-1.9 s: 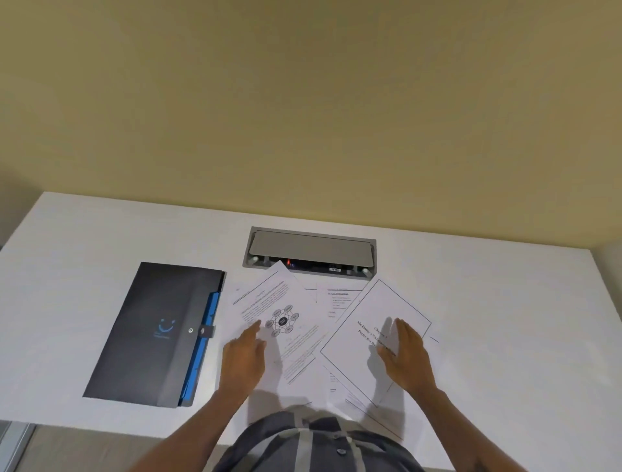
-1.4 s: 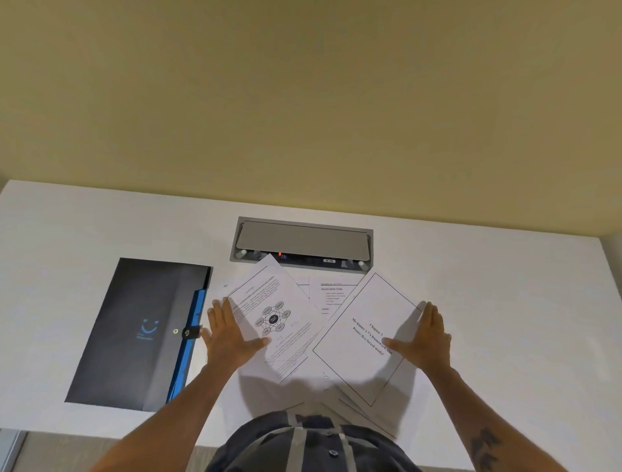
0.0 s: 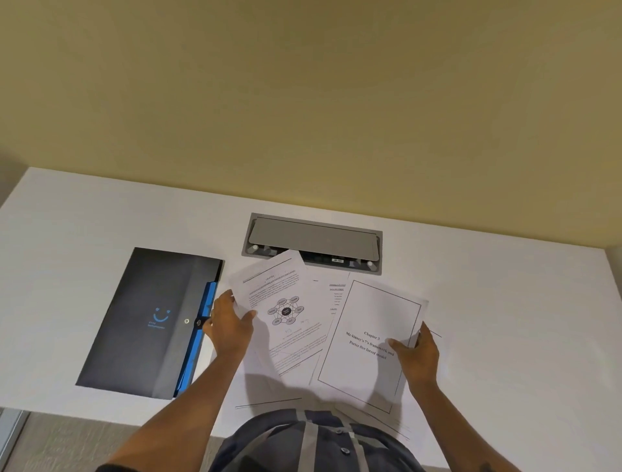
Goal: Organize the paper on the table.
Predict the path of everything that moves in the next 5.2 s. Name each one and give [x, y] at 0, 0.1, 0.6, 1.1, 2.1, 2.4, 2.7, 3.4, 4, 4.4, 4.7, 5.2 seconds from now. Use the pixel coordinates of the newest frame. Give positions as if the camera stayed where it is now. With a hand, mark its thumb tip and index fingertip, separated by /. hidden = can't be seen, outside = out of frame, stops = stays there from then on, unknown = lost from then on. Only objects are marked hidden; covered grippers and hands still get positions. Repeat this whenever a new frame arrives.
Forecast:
bordered chapter title sheet: [371, 344] [371, 344] [355, 352] [308, 354] [298, 373] [301, 378] [282, 384] [284, 386] [298, 376] [305, 373] [312, 381] [317, 381]
sheet with circle network diagram: [284, 313] [285, 313] [286, 322] [255, 358] hidden hidden hidden hidden hidden hidden hidden hidden
sheet with three clip-art pictures: [428, 389] [428, 389] [428, 389] [428, 389] [428, 389] [428, 389] [428, 389] [405, 383] [406, 385] [394, 377] [387, 387] hidden
left hand: [259, 309]/[239, 295] [257, 307]/[239, 294] [257, 304]/[251, 298] [251, 326]/[253, 320] [235, 337]/[243, 328] [261, 348]/[257, 334] [246, 361]/[242, 353] [244, 369]/[241, 365] [257, 358]/[254, 351] [265, 347]/[263, 348] [269, 352]/[267, 349] [276, 354]/[275, 350]
right hand: [389, 342]/[407, 323] [389, 342]/[404, 330] [384, 342]/[384, 341] [336, 328]/[338, 326] [331, 345]/[333, 339] [331, 350]/[344, 345] [373, 357]/[382, 346] [417, 381]/[455, 337] [429, 382]/[436, 385] [420, 352]/[415, 353] [386, 353]/[381, 363] [358, 358]/[345, 346]

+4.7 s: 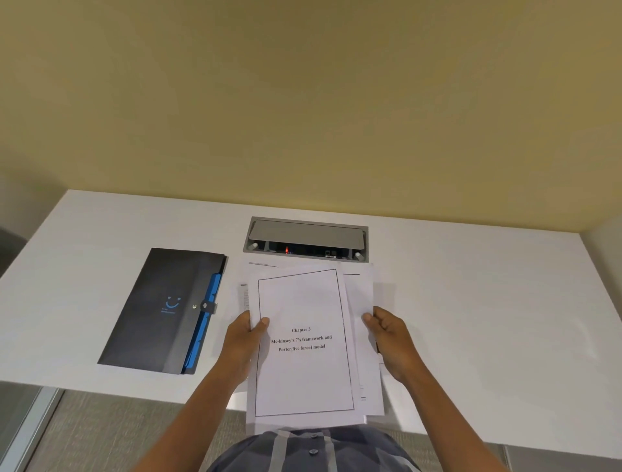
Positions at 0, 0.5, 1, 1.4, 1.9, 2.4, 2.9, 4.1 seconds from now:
bordered chapter title sheet: [302, 343] [306, 341] [286, 347] [277, 351] [281, 348] [283, 349] [285, 349] [216, 371]
sheet with list and paragraphs: [346, 313] [346, 313] [346, 313] [349, 317] [353, 326] [357, 323] [339, 337] hidden
sheet with text paragraphs: [306, 272] [306, 272] [306, 272] [306, 272] [306, 272] hidden hidden [316, 312]
left hand: [264, 318]/[263, 318] [270, 319]/[269, 319] [248, 336]/[247, 336] [235, 345]/[234, 346] [239, 341]/[239, 340] [242, 338]/[243, 334] [244, 342]/[245, 338] [172, 373]/[174, 364]
right hand: [367, 316]/[364, 327] [341, 319]/[329, 310] [361, 303]/[375, 279] [366, 316]/[375, 267] [375, 326]/[383, 292] [377, 315]/[373, 308] [332, 327]/[320, 320] [278, 322]/[287, 268]

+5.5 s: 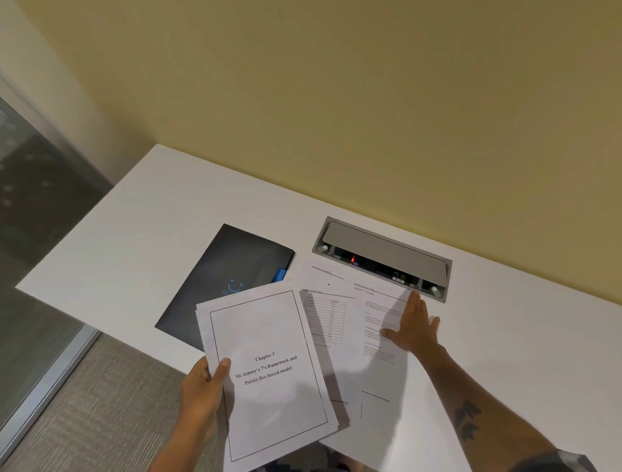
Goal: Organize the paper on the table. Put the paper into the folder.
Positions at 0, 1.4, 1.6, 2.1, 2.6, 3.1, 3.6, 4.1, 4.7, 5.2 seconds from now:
bordered chapter title sheet: [267, 373] [301, 353] [309, 359] [308, 373] [276, 374] [265, 372] [267, 362] [318, 339] [372, 357] [380, 367]
sheet with text paragraphs: [381, 341] [405, 343] [393, 355] [372, 410] hidden hidden hidden hidden hidden hidden
sheets with printed table: [330, 336] hidden hidden hidden [343, 334] [337, 335] [355, 334] [421, 339] [394, 267] [387, 275]
left hand: [226, 363]/[229, 352] [262, 335]/[265, 325] [270, 338]/[275, 324] [269, 350]/[277, 340] [232, 370]/[238, 363] [222, 370]/[225, 364] [224, 352]/[228, 361] [279, 316]/[289, 307] [329, 319]/[332, 322] [339, 338]/[334, 331]
right hand: [381, 329]/[416, 290] [446, 315]/[440, 312] [399, 318]/[391, 312] [347, 331]/[333, 329] [341, 322]/[366, 278] [336, 329]/[357, 282] [371, 314]/[374, 305] [426, 317]/[425, 299] [421, 335]/[414, 318] [455, 336]/[411, 334]

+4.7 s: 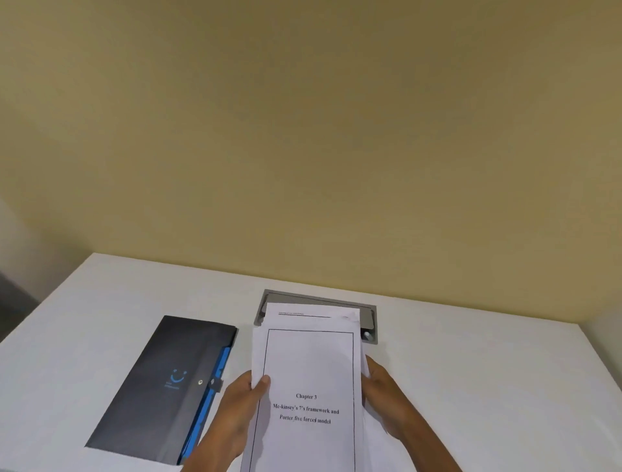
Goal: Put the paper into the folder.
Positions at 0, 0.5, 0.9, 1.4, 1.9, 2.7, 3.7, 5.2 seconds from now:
black folder with blue smiley: [165, 387] [165, 387] [165, 387] [165, 387] [165, 387] [165, 387] [167, 373] [297, 389]
bordered chapter title sheet: [306, 399] [319, 410] [323, 400] [328, 389] [327, 390] [323, 406] [346, 422] [309, 381]
left hand: [265, 375]/[268, 377] [278, 392]/[276, 389] [287, 381]/[288, 374] [289, 396]/[289, 375] [289, 389]/[285, 370] [254, 391]/[255, 385] [190, 401]/[186, 369] [292, 398]/[285, 379]
right hand: [339, 365]/[334, 354] [369, 362]/[339, 372] [349, 374]/[351, 359] [352, 396]/[359, 383] [349, 398]/[353, 388] [344, 410]/[344, 399] [367, 431]/[369, 424] [314, 367]/[319, 358]

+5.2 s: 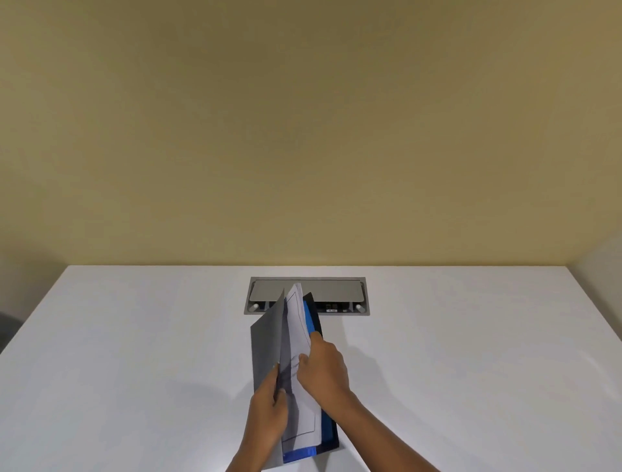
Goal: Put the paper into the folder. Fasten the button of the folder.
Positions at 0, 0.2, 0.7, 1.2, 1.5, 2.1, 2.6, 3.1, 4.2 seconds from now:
black folder with blue smiley: [287, 375] [286, 373] [290, 373] [283, 392] [283, 393] [282, 394] [282, 393] [280, 392] [186, 362]
bordered chapter title sheet: [299, 365] [293, 359] [295, 347] hidden hidden hidden hidden hidden hidden
left hand: [283, 385]/[276, 366] [281, 383]/[275, 366] [285, 385]/[280, 366] [327, 406]/[320, 387] [304, 428]/[294, 395] [286, 440]/[272, 398] [285, 440]/[272, 397] [233, 411]/[228, 400] [128, 385]/[140, 402]
right hand: [302, 351]/[307, 340] [291, 359]/[297, 342] [295, 368]/[300, 356] [338, 388]/[337, 377] [356, 405]/[353, 398] [318, 387]/[319, 387] [315, 383]/[319, 381] [327, 402]/[335, 405] [234, 371]/[232, 373]

